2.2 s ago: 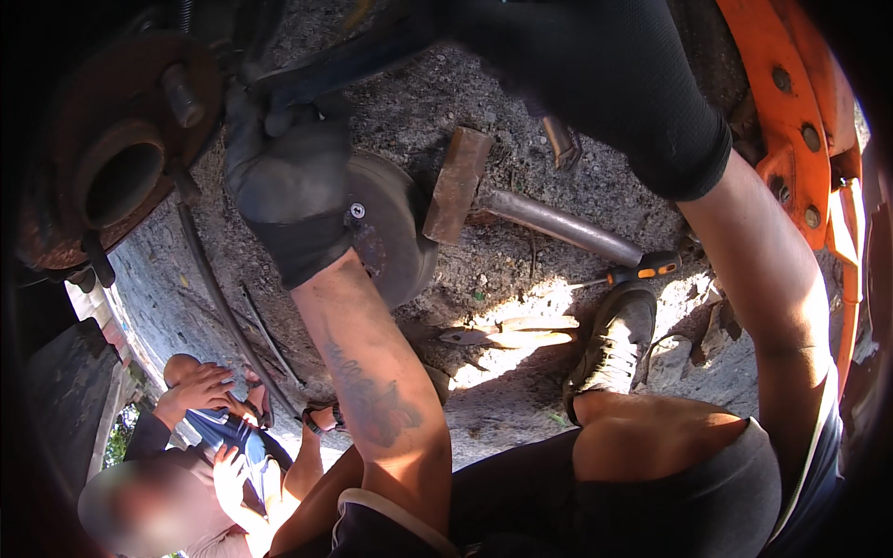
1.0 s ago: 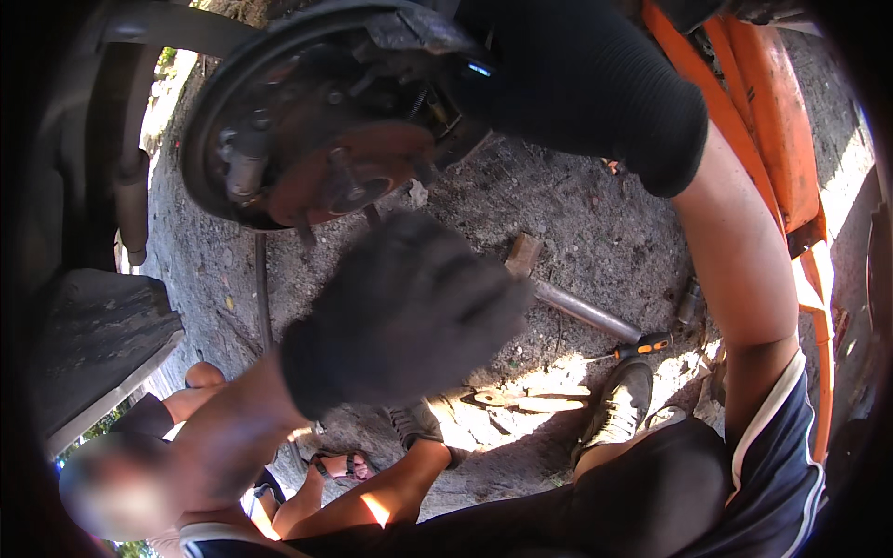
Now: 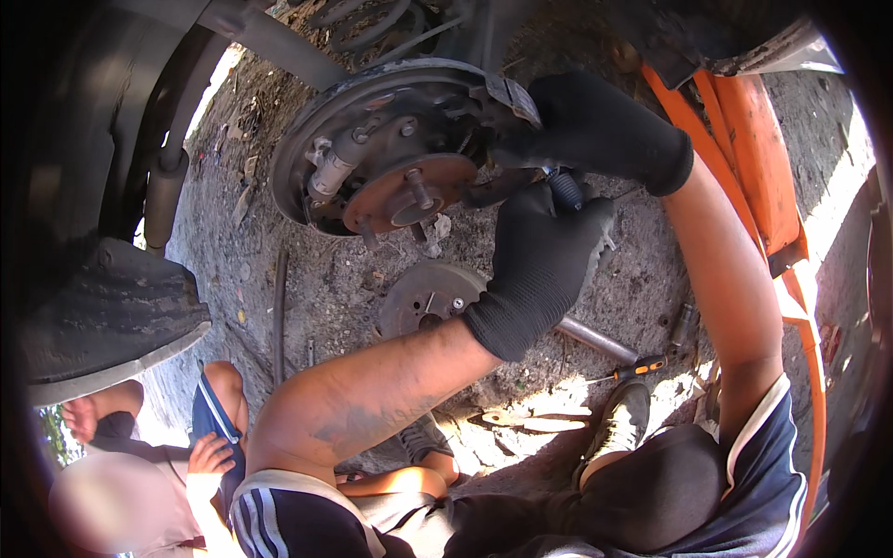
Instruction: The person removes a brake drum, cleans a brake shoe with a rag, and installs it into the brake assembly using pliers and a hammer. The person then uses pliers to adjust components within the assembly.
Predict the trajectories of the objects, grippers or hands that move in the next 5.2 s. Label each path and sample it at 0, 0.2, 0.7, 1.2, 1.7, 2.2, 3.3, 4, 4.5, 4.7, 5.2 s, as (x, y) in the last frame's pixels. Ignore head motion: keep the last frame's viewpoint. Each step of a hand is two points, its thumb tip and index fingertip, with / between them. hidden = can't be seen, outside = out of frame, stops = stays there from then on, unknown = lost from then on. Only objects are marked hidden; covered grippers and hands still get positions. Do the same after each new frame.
curved brake shoe with lever: (508, 123) (531, 140) (545, 150) (541, 162) (557, 205) (546, 198) (535, 225) (541, 226) (527, 235) stops
silver brake adjuster strut with coil spring: (565, 188) (557, 200) (503, 199) (496, 201) (530, 234) (530, 222) (512, 243) (534, 257) (532, 269) (532, 272) (540, 273)
left hand: (609, 197)/(596, 215) (590, 224)/(588, 219) (504, 231)/(499, 206) (480, 210)/(507, 229) (516, 256)/(521, 254) (512, 247)/(512, 224) (487, 252)/(487, 230) (531, 276)/(520, 273) (528, 291)/(521, 290) (480, 237)/(479, 236) (450, 196)/(450, 190)
right hand: (510, 149)/(530, 134) (530, 153)/(542, 132) (566, 183)/(541, 145) (556, 194)/(541, 159) (567, 229)/(559, 195) (559, 225)/(557, 192) (550, 251)/(549, 222) (553, 254)/(552, 221) (553, 256)/(550, 220) (559, 248)/(551, 223) (561, 243)/(548, 214)

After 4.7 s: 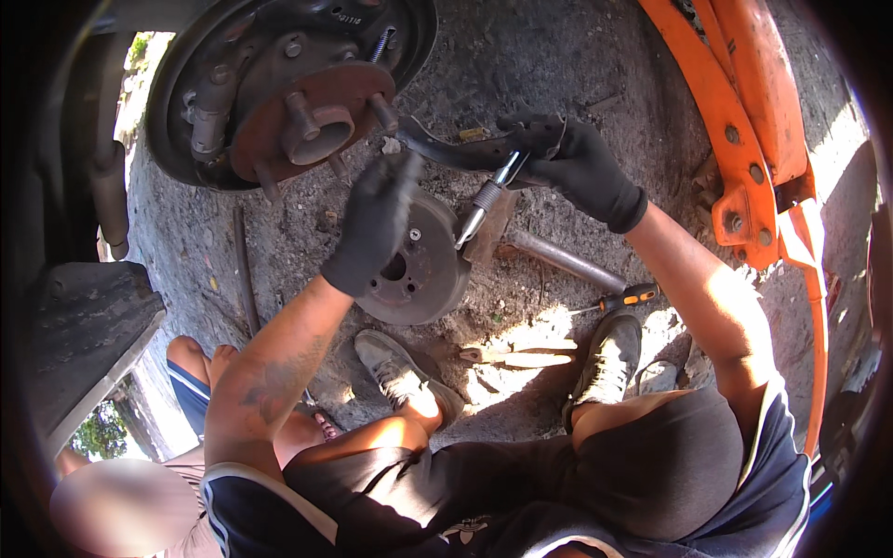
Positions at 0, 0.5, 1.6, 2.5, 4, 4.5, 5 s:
curved brake shoe with lever: (486, 151) (484, 145) (534, 174) (549, 216) (570, 154) (595, 121) (604, 88)
silver brake adjuster strut with coil spring: (488, 195) (499, 196) (511, 187) (510, 157) (503, 155) (527, 122) (536, 105)
left hand: (422, 161)/(424, 159) (384, 119)/(387, 113) (479, 226)/(471, 203) (455, 178)/(470, 155) (492, 194)/(482, 159) (455, 179)/(441, 123) (467, 238)/(464, 199)
right hand: (519, 164)/(508, 135) (521, 158)/(503, 125) (547, 194)/(532, 154) (536, 173)/(522, 141) (568, 130)/(555, 115) (596, 107)/(575, 85) (603, 108)/(590, 90)

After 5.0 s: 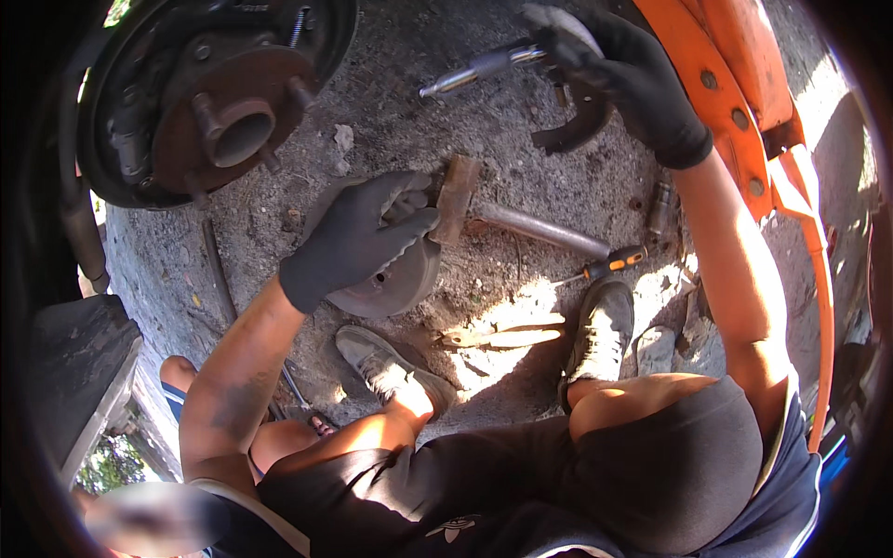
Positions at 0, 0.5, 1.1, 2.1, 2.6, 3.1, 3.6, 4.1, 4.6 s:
curved brake shoe with lever: (561, 39) (559, 36) (540, 92) (508, 96) (440, 98) (435, 97) (434, 96) (444, 101) (423, 49)
silver brake adjuster strut with coil spring: (487, 66) (501, 60) hidden hidden (458, 15) outside outside (468, 8) outside
left hand: (429, 218)/(423, 177) (396, 102)/(390, 86) (358, 107)/(365, 96) (305, 114)/(310, 96) (319, 110)/(320, 93) (320, 107)/(321, 96) (320, 103)/(315, 94) (319, 102)/(309, 88) (356, 129)/(364, 106)
right hand: (561, 60)/(547, 44) (557, 64)/(560, 52) (553, 42)/(547, 29) (537, 15)/(539, 8) (494, 23)/(468, 11) (490, 23)/(478, 26) (467, 53)/(475, 45) (493, 61)/(463, 57) (454, 27)/outside

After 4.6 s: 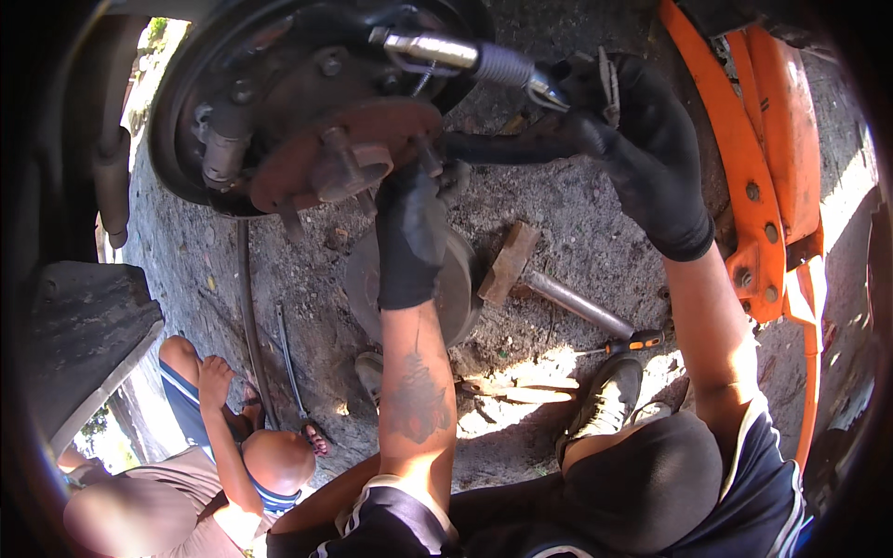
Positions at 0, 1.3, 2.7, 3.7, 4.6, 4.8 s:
curved brake shoe with lever: (544, 139) (514, 101) hidden (567, 226) (534, 193) (573, 194)
silver brake adjuster strut with coil spring: (491, 61) (416, 72) (432, 147) (510, 208) (514, 204) (539, 231)
left hand: (444, 183)/(449, 157) (276, 272)/(240, 222) (452, 168)/(461, 192) (494, 210)/(456, 268) (518, 228)/(510, 215) (541, 270)/(541, 250)
right hand: (583, 133)/(576, 71) (535, 71)/(509, 8) (489, 204)/(467, 127) (519, 244)/(505, 177) (558, 227)/(549, 188) (581, 218)/(569, 185)

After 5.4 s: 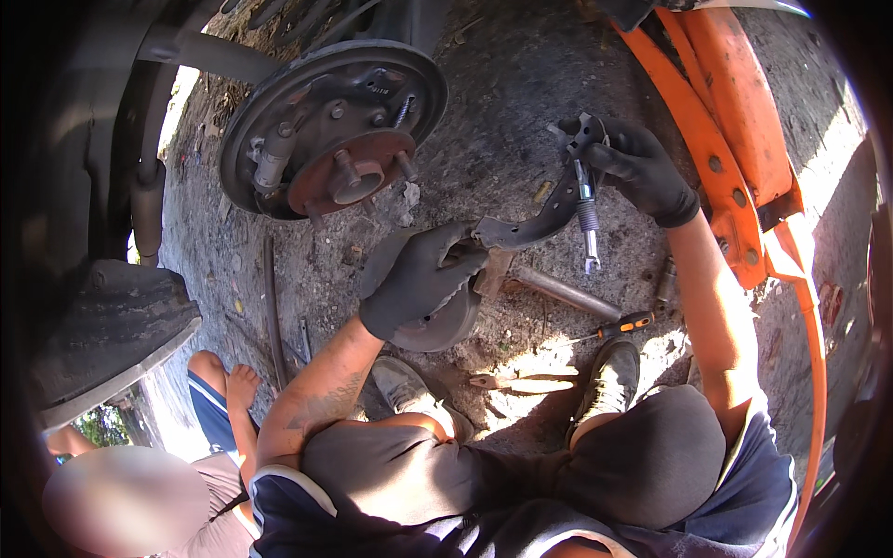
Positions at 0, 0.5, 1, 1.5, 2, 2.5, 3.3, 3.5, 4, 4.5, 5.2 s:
curved brake shoe with lever: (551, 212) (551, 215) (505, 219) (516, 188) (499, 179) (515, 183) (524, 188) (527, 190) (530, 293) (526, 258) (485, 183)
silver brake adjuster strut with coil spring: (587, 216) (581, 228) (530, 225) (532, 212) (497, 214) (502, 208) (506, 220) (554, 237) (612, 265) (593, 235) (574, 208)
small brake spring: (467, 240) hidden hidden hidden hidden hidden (397, 249) (397, 249) (397, 249) (397, 249) hidden
left hand: (486, 263)/(484, 230) (462, 256)/(463, 248) (415, 250)/(411, 248) (404, 261)/(396, 250) (497, 246)/(475, 224) (503, 226)/(482, 227) (501, 260)/(486, 233) (525, 270)/(513, 237) (513, 254)/(552, 266) (515, 243)/(519, 260) (472, 215)/(474, 213)
right hand: (592, 151)/(566, 128) (591, 169)/(567, 131) (541, 164)/(530, 143) (558, 156)/(546, 123) (535, 186)/(535, 150) (541, 212)/(534, 172) (529, 207)/(528, 181) (555, 191)/(548, 161) (589, 228)/(536, 180) (592, 256)/(567, 228) (584, 227)/(574, 198)

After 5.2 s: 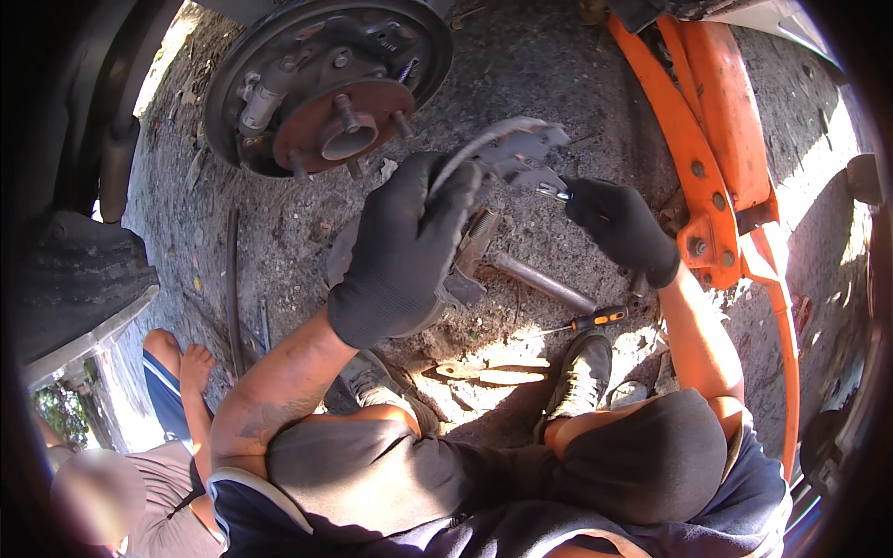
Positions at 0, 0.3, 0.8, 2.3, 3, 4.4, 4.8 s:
curved brake shoe with lever: (481, 151) (448, 202) (479, 215) (485, 213) (467, 229) (468, 213) (468, 208)
silver brake adjuster strut with coil spring: (558, 193) (579, 169) (554, 192) (536, 224) (514, 233) (531, 215) (523, 200)
left hand: (466, 181)/(465, 182) (443, 220)/(441, 213) (453, 205)/(446, 225) (460, 212)/(459, 228) (447, 214)/(451, 228) (486, 219)/(481, 198) (482, 208)/(474, 190)
right hand: (568, 212)/(559, 183) (593, 188)/(580, 162) (567, 207)/(549, 191) (552, 248)/(533, 226) (534, 248)/(516, 252) (518, 241)/(505, 203) (514, 220)/(517, 164)

